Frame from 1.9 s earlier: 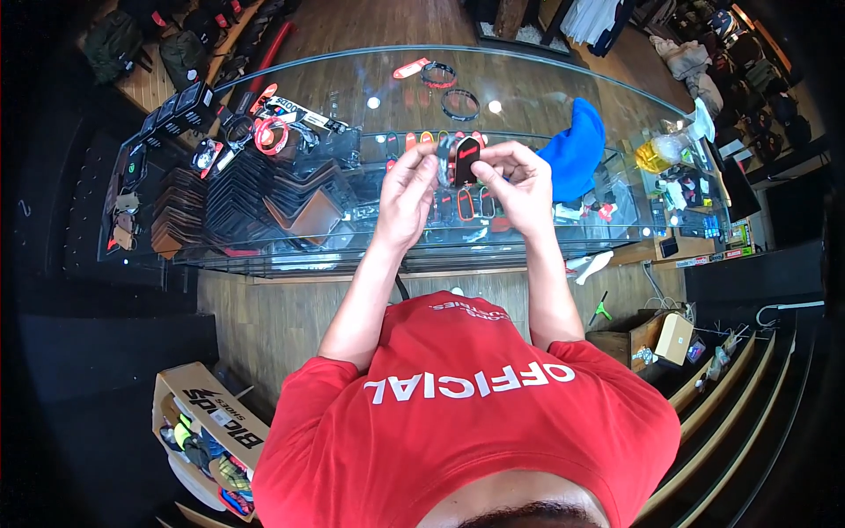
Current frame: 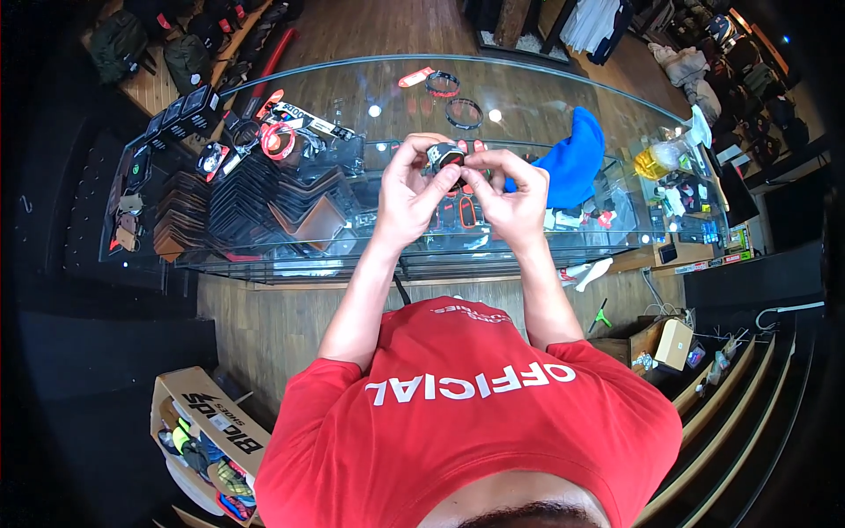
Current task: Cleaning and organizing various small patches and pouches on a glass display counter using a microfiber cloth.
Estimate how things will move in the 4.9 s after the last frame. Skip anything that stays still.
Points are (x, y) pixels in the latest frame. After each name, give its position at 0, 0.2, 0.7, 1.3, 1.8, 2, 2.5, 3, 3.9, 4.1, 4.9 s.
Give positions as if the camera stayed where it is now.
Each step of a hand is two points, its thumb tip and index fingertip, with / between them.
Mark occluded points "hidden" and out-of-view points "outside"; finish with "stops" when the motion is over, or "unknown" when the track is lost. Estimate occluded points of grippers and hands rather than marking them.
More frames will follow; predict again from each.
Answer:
left hand: (457, 172)/(448, 148) (452, 169)/(442, 151) (441, 168)/(434, 153) (426, 157)/(439, 165) (440, 163)/(449, 169) (450, 168)/(453, 168) (446, 174)/(456, 169) (459, 168)/(451, 162) (464, 170)/(462, 156) (464, 161)/(461, 151) (458, 152)/(456, 147)
right hand: (466, 175)/(471, 160) (464, 178)/(467, 167) (466, 174)/(469, 163) (473, 170)/(481, 165) (480, 167)/(491, 160) (478, 166)/(491, 159) (473, 172)/(484, 167) (467, 178)/(473, 165) (465, 175)/(473, 127) (464, 177)/(465, 146) (460, 192)/(469, 155)

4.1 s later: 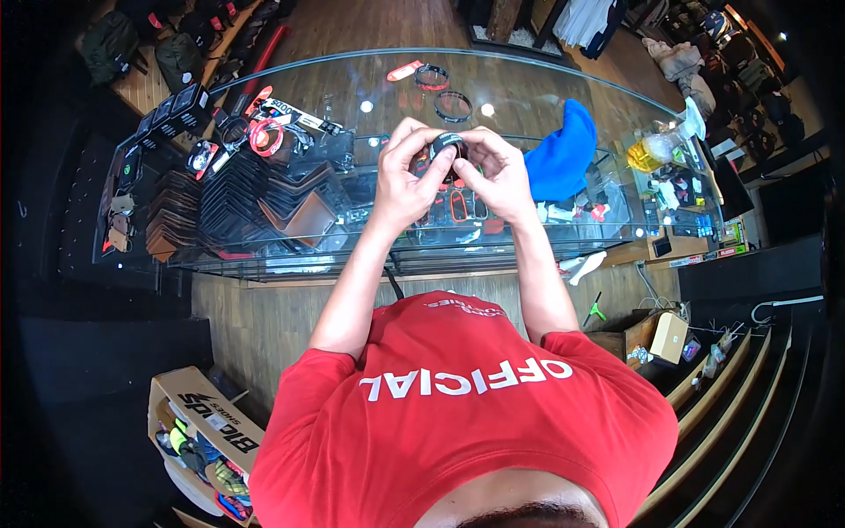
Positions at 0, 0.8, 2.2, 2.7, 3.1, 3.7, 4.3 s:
left hand: (452, 153)/(449, 143) (446, 144)/(444, 139) (440, 158)/(447, 137) (454, 178)/(446, 140) (444, 179)/(439, 155) (434, 169)/(432, 153) (433, 170)/(432, 153)
right hand: (453, 169)/(453, 138) (448, 184)/(458, 148) (453, 183)/(452, 165) (456, 161)/(453, 150) (453, 161)/(453, 150) (455, 153)/(455, 142) (447, 155)/(448, 144)

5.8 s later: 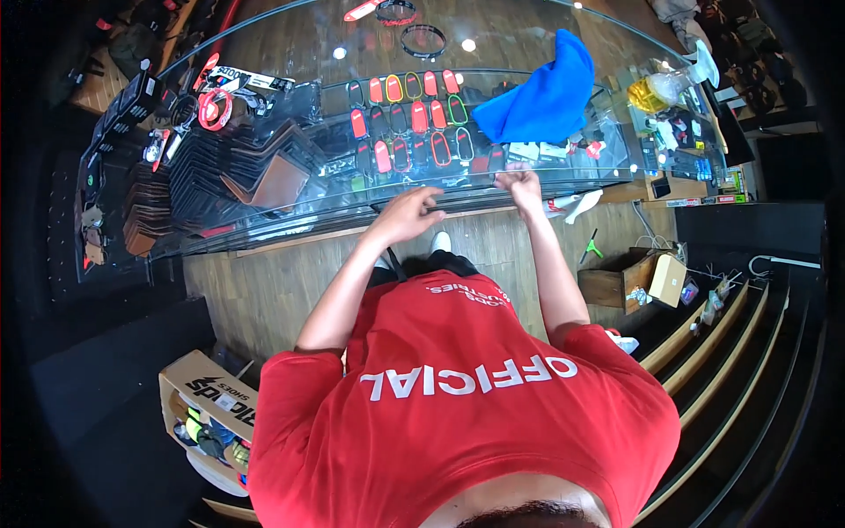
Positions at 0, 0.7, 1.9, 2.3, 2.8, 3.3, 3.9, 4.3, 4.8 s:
black wristband with black tag: hidden (501, 115) (495, 149) (489, 143) stops
left hand: (443, 216)/(440, 194) (419, 253)/(413, 242) (468, 159)/(472, 134) (464, 166)/(472, 128) (461, 158)/(470, 131) (472, 166)/(473, 128) (392, 187)/(363, 156) (424, 182)/(409, 147) (378, 186)/(365, 168)
right hand: (497, 174)/(505, 168) (497, 117)/(500, 114) (485, 148)/(490, 146) (482, 149)/(489, 143) (482, 146)/(486, 139) (486, 143)/(491, 136) (490, 127)/(493, 122) (480, 137)/(486, 131) (486, 145)/(493, 138)

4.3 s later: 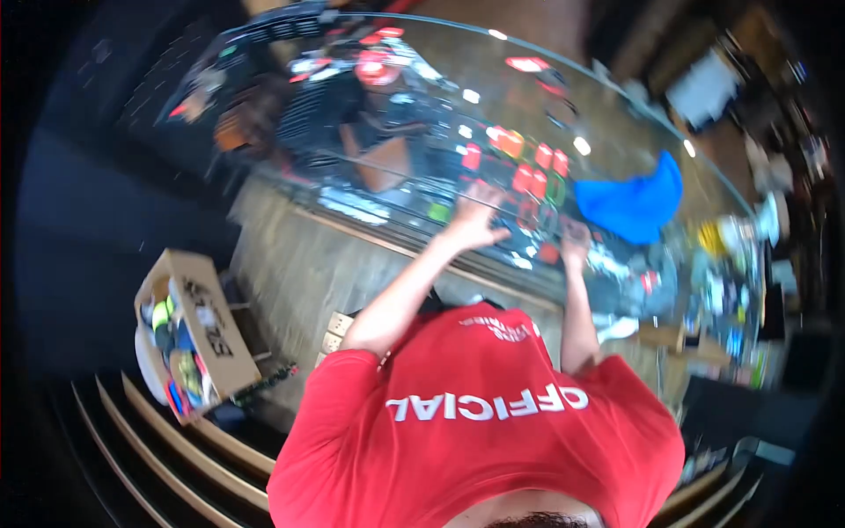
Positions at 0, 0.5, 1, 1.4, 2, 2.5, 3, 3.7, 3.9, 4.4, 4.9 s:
black wristband with black tag: (569, 233) (569, 233) (568, 232) (577, 237) (495, 210) (501, 250) (516, 277) (501, 272) (496, 269) (490, 260) (492, 165)
left hand: (505, 234)/(509, 198) (465, 217)/(463, 196) (462, 205)/(454, 181) (462, 205)/(458, 186) (443, 198)/(444, 185) (478, 122)/(477, 113) (477, 116)/(466, 105) (463, 127)/(459, 114) (463, 130)/(456, 116) (472, 134)/(472, 125) (439, 175)/(445, 178)
right hand: (564, 226)/(571, 223) (566, 234)/(574, 232) (570, 237)/(574, 235) (578, 248)/(585, 245) (487, 215)/(493, 207) (508, 261)/(512, 258) (522, 286)/(524, 287) (506, 284)/(512, 279) (501, 282)/(506, 277) (493, 270)/(500, 264) (487, 181)/(495, 174)

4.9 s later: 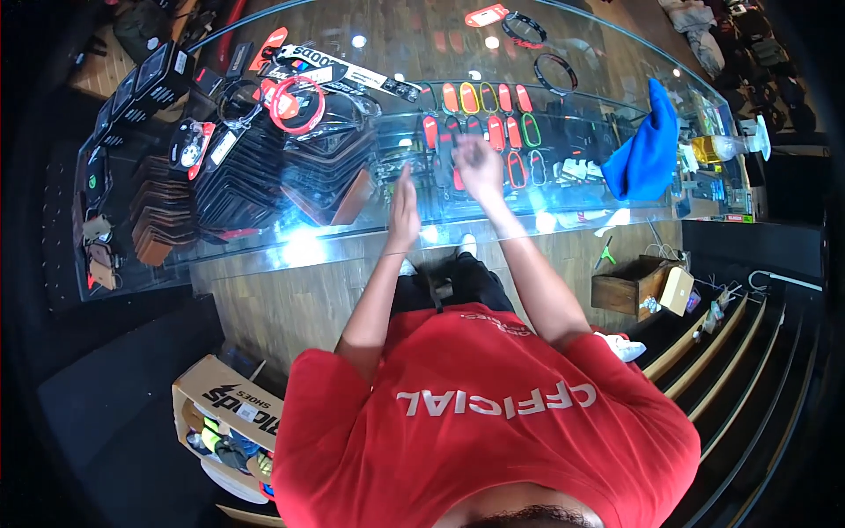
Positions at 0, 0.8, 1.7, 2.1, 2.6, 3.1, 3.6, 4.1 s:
black wristband with black tag: (456, 137) hidden (401, 103) stops
white-edged wristband with dark tag: (537, 168) (537, 168) (458, 152) (409, 136) stops
red wristband with red tag: (297, 104) (297, 104) (297, 104) (297, 104) (297, 104) (297, 104) (298, 112) (200, 161)
blue microfiber cloth: (646, 152) (646, 152) (646, 152) (646, 152) (646, 152) (646, 152) (646, 152) (627, 139)
left hand: (401, 172)/(403, 168) (353, 261)/(369, 250) (378, 254)/(394, 246) (366, 261)/(380, 254) (356, 267)/(371, 258) (359, 284)/(371, 275) (274, 144)/(282, 114) (169, 200)/(173, 148)
right hand: (454, 154)/(459, 143) (459, 120)/(460, 116) (461, 171)/(475, 164) (399, 151)/(415, 138) (399, 105)/(407, 85) (405, 97)/(404, 82) (516, 285)/(510, 259) (667, 122)/(681, 119)

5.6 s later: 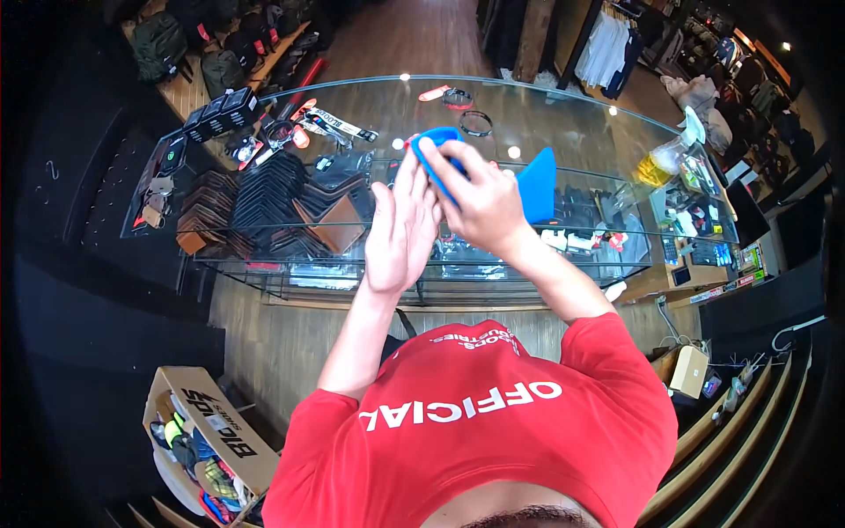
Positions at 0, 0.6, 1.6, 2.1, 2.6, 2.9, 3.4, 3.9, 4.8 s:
red wristband with red tag: (413, 143) (423, 148) (415, 165) (409, 204) (387, 212) (404, 209) (430, 204) (405, 201) (398, 204)
blue microfiber cloth: (508, 178) (505, 176) (498, 196) (485, 188) (485, 198) (472, 195) (480, 185) (494, 196) (486, 197)
left hand: (373, 181)/(429, 145) (389, 175)/(422, 138) (379, 185)/(398, 144) (391, 209)/(415, 201) (354, 202)/(372, 191) (362, 193)/(378, 180) (389, 196)/(427, 207) (385, 200)/(412, 201) (373, 210)/(392, 219)
right hand: (447, 184)/(431, 145) (435, 165)/(448, 152) (454, 186)/(466, 183) (451, 153)/(460, 145) (439, 213)/(418, 188) (413, 208)/(402, 174) (459, 203)/(466, 186) (456, 211)/(443, 173) (441, 205)/(451, 182)

